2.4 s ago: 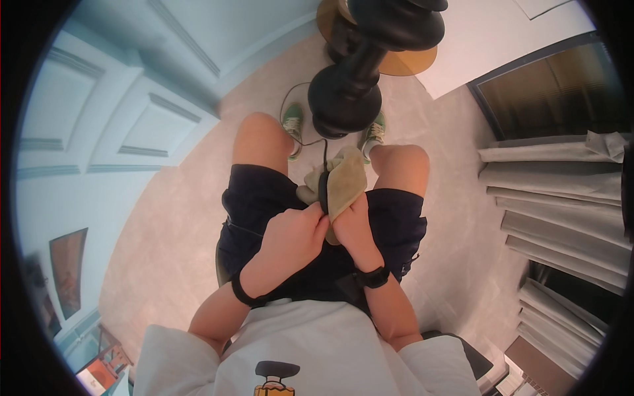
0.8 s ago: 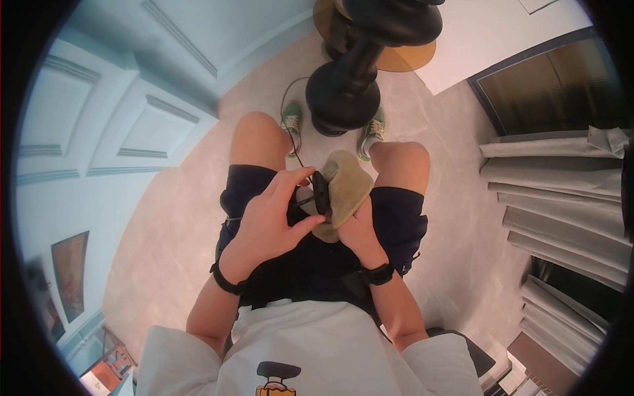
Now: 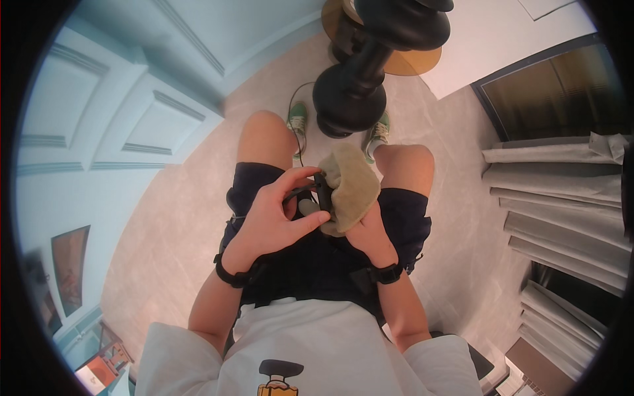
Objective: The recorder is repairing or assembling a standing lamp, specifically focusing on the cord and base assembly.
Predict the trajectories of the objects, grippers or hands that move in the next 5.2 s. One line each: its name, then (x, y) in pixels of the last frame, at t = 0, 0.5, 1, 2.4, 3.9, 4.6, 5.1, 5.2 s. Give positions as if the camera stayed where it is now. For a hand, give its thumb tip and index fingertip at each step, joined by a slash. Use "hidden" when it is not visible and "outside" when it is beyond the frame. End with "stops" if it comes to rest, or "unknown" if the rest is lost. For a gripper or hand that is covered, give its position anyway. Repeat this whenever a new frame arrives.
olive-beige cleaning cloth: (351, 186) (350, 191) (349, 193) (351, 204) (343, 197) (341, 193) (349, 195) (359, 194)
black lamp cord with round foot switch: (323, 194) (327, 197) (327, 201) (327, 204) (314, 192) (311, 189) (321, 195) (325, 195)
left hand: (324, 219)/(316, 173) (326, 225)/(325, 174) (335, 229)/(328, 176) (332, 230)/(324, 184) (323, 210)/(323, 183) (321, 206)/(318, 180) (329, 212)/(327, 184) (330, 212)/(329, 181)
right hand: (331, 210)/(331, 182) (334, 199)/(330, 184) (333, 198)/(330, 186) (326, 211)/(328, 186) (325, 210)/(339, 171) (325, 209)/(337, 171) (332, 211)/(344, 177) (346, 204)/(355, 177)

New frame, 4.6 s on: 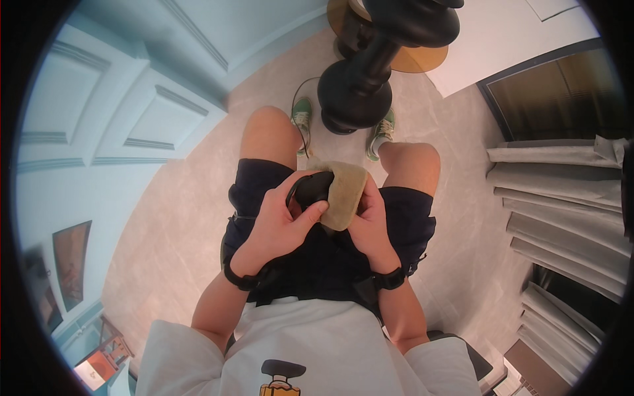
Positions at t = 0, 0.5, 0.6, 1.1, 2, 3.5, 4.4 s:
olive-beige cleaning cloth: (345, 193) (353, 195) (363, 194) (364, 211) (360, 221) (393, 183) (286, 169)
black lamp cord with round foot switch: (314, 188) (324, 194) (328, 194) (319, 175) (338, 195) (369, 196) (254, 180)
left hand: (324, 206)/(322, 179) (332, 212)/(331, 183) (333, 212)/(332, 181) (322, 197)/(317, 171) (338, 216)/(331, 185) (349, 225)/(351, 215) (242, 199)/(237, 177)
right hand: (328, 209)/(340, 171) (335, 210)/(348, 176) (350, 204)/(359, 176) (389, 197)/(367, 185) (364, 201)/(343, 190) (405, 174)/(398, 157) (280, 152)/(270, 153)

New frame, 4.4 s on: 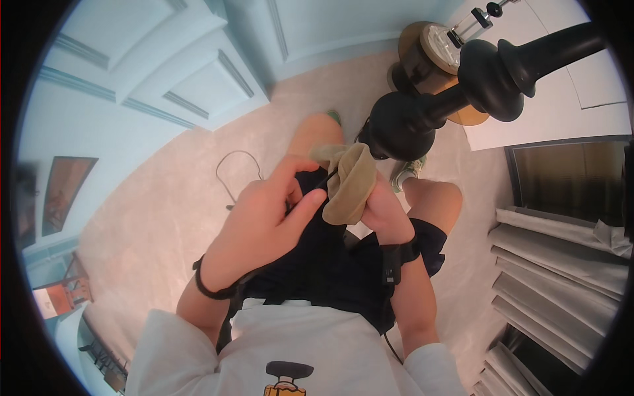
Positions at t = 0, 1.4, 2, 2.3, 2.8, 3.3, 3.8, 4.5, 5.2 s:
olive-beige cleaning cloth: (349, 181) (357, 144) (366, 127) (373, 150) (393, 209) (437, 218) (413, 242) (415, 238) (409, 239)
black lamp cord with round foot switch: (323, 182) (268, 192) (274, 183) (264, 180) (352, 212) (343, 188) (391, 238) (384, 232) (381, 226)
left hand: (315, 198)/(314, 176) (288, 231)/(283, 234) (299, 221)/(300, 228) (306, 221)/(303, 227) (326, 222)/(322, 218) (253, 178)/(252, 179) (370, 250)/(368, 247) (378, 256)/(387, 227) (379, 249)/(380, 221)
right hand: (349, 164)/(338, 162) (344, 132)/(345, 141) (359, 118)/(350, 121) (386, 138)/(371, 133) (402, 197)/(392, 185) (463, 208)/(449, 191) (396, 254)/(409, 239) (397, 244)/(416, 219) (384, 251)/(400, 221)

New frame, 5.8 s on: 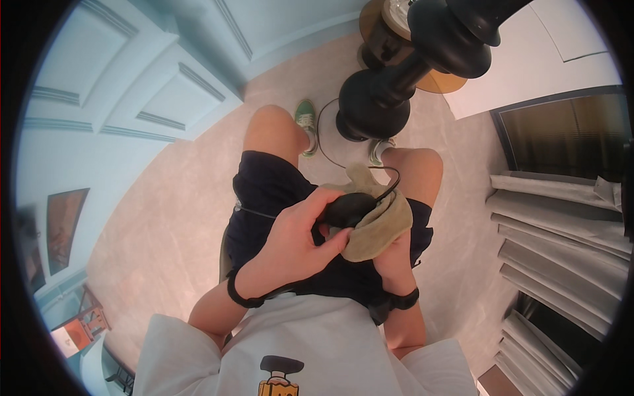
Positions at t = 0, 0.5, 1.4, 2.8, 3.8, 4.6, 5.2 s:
olive-beige cleaning cloth: (379, 220) (380, 219) (379, 221) (407, 198) (375, 199) (462, 221) (425, 168)
black lamp cord with round foot switch: (350, 210) (351, 210) (360, 204) (423, 194) (416, 178) (333, 177) (324, 204)
left hand: (349, 235)/(345, 202) (348, 236)/(347, 201) (346, 226)/(354, 188) (324, 218)/(322, 211) (341, 214)/(338, 212) (299, 238)/(298, 239) (290, 286)/(288, 273)
right hand: (358, 229)/(370, 202) (356, 233)/(367, 201) (369, 222)/(376, 191) (439, 195)/(427, 181) (420, 204)/(395, 177) (475, 220)/(490, 201) (451, 159)/(446, 147)

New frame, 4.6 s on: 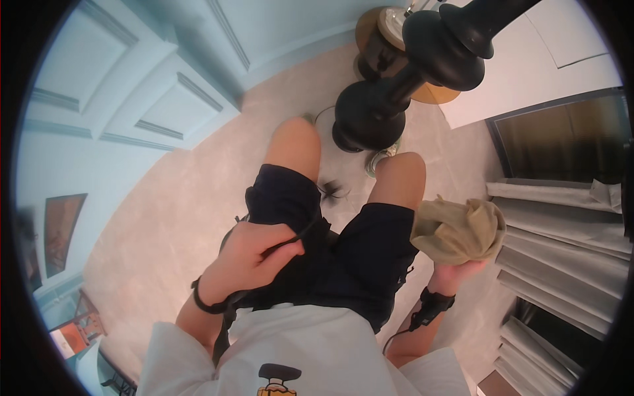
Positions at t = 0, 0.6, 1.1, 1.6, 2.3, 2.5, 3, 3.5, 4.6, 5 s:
olive-beige cleaning cloth: (459, 231) (421, 178) (408, 60) hidden hidden hidden hidden hidden hidden hidden
black lamp cord with round foot switch: (330, 190) (322, 218) (304, 215) (355, 208) (508, 392) (527, 393) (566, 265) (462, 205) (608, 221) (614, 166)
left hand: (297, 250)/(296, 250) (288, 297)/(287, 284) (286, 275)/(289, 269) (341, 277)/(349, 259) (366, 273)/(370, 231) (376, 248)/(375, 225) (275, 171)/(276, 180) (267, 101)/(278, 102) (445, 90)/(430, 80) (473, 88)/(466, 78)
right hand: (471, 229)/(486, 209) (447, 170)/(442, 158) (429, 113)/(434, 97) (375, 226)/(371, 229) unknown

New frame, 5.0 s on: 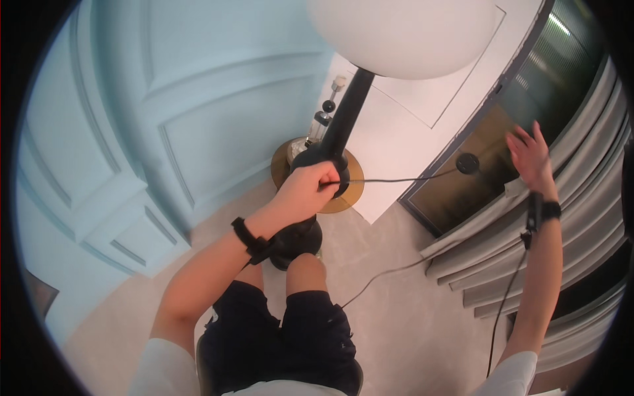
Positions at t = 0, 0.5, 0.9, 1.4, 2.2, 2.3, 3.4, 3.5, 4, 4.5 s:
black lamp cord with round foot switch: (468, 163) (436, 131) (381, 118) (365, 130) (358, 150) (358, 148) (310, 259) (308, 262) (310, 263) (307, 270)
left hand: (337, 187)/(333, 183) (325, 161)/(321, 157) (335, 156)/(322, 141) (339, 152)/(320, 103) (340, 142)/(324, 119) (337, 140)/(319, 122) (356, 323)/(350, 315) (355, 334)/(350, 325) (343, 335)/(342, 321) (357, 350)/(367, 339)
right hand: (533, 124)/(514, 127) (456, 85)/(457, 84) (383, 101)/(385, 81) (334, 107)/(340, 95) (334, 129)/(335, 123) (342, 133)/(342, 125) (366, 182)/(363, 181) (367, 179)/(364, 179) (365, 183)/(364, 176) (369, 177)/(349, 174)

